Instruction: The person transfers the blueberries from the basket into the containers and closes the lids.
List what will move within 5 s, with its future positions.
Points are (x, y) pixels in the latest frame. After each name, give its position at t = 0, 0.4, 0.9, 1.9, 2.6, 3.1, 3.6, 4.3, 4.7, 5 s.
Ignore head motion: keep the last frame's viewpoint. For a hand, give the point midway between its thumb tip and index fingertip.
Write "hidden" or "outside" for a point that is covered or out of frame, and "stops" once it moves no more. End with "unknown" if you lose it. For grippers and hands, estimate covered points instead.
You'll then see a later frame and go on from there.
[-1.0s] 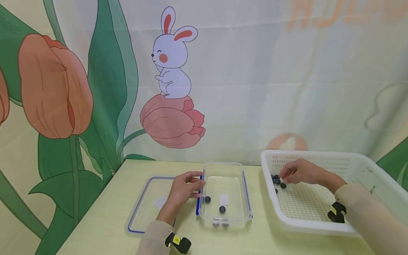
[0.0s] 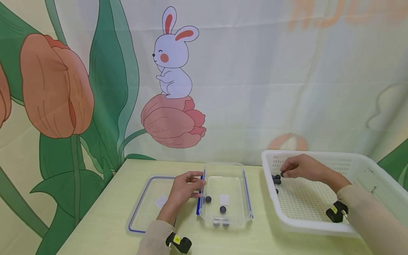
blueberry: (282, 174) (279, 157) (274, 154) (247, 175) (225, 204) (223, 211) (220, 212) stops
right hand: (276, 171) (274, 155) (269, 152) (245, 172) (224, 198) (221, 204) (224, 199) (245, 177) (257, 169) (269, 157)

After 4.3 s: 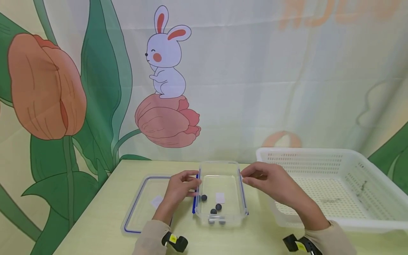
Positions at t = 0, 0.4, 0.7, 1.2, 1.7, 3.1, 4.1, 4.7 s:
blueberry: (273, 179) (273, 179) (273, 179) (273, 179) (273, 179) (275, 181) (272, 168) (266, 149)
right hand: (240, 175) (251, 167) (262, 155) (269, 149) (268, 161) (270, 177) (266, 165) (262, 148)

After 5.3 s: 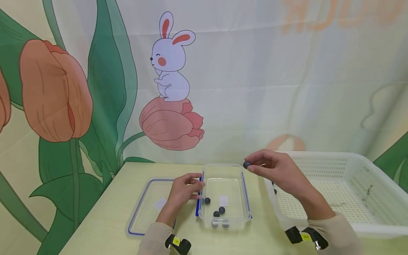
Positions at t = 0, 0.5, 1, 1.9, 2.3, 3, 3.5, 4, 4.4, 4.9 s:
blueberry: (246, 165) (225, 186) (213, 204) (207, 214) stops
right hand: (244, 162) (224, 182) (212, 199) (213, 198) (231, 176) (261, 151) (268, 158) (271, 170) (270, 174) (273, 179)

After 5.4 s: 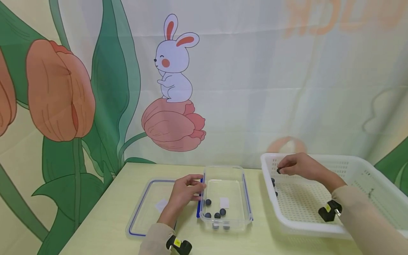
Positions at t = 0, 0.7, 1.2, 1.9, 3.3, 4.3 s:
blueberry: (279, 171) (280, 152) (264, 165) (239, 188) (212, 225) (212, 225)
right hand: (273, 167) (273, 151) (261, 162) (238, 184) (223, 211) (257, 165)

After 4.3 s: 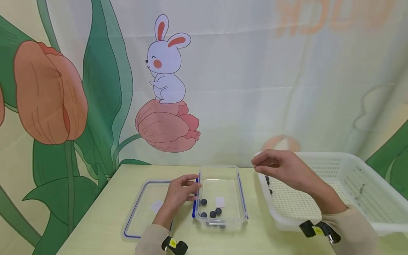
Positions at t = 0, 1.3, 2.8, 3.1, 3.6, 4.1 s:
blueberry: (271, 192) (271, 192) (273, 172) (270, 164) (254, 172) (233, 196)
right hand: (251, 165) (267, 181) (267, 168) (266, 161) (251, 168) (231, 190)

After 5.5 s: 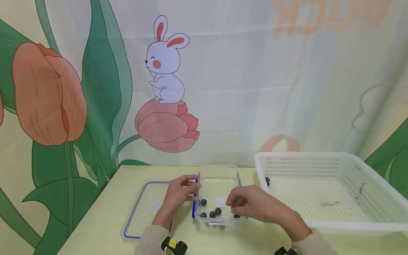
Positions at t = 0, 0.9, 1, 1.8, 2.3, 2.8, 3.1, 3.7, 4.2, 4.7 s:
blueberry: (268, 183) (268, 183) (268, 183) (268, 183) (268, 183) (268, 183) (269, 183) (269, 164) (261, 158) (252, 168)
right hand: (228, 203) (256, 160) (258, 159) (265, 160) (265, 172) (263, 180) (264, 181) (263, 162) (258, 157) (248, 166)

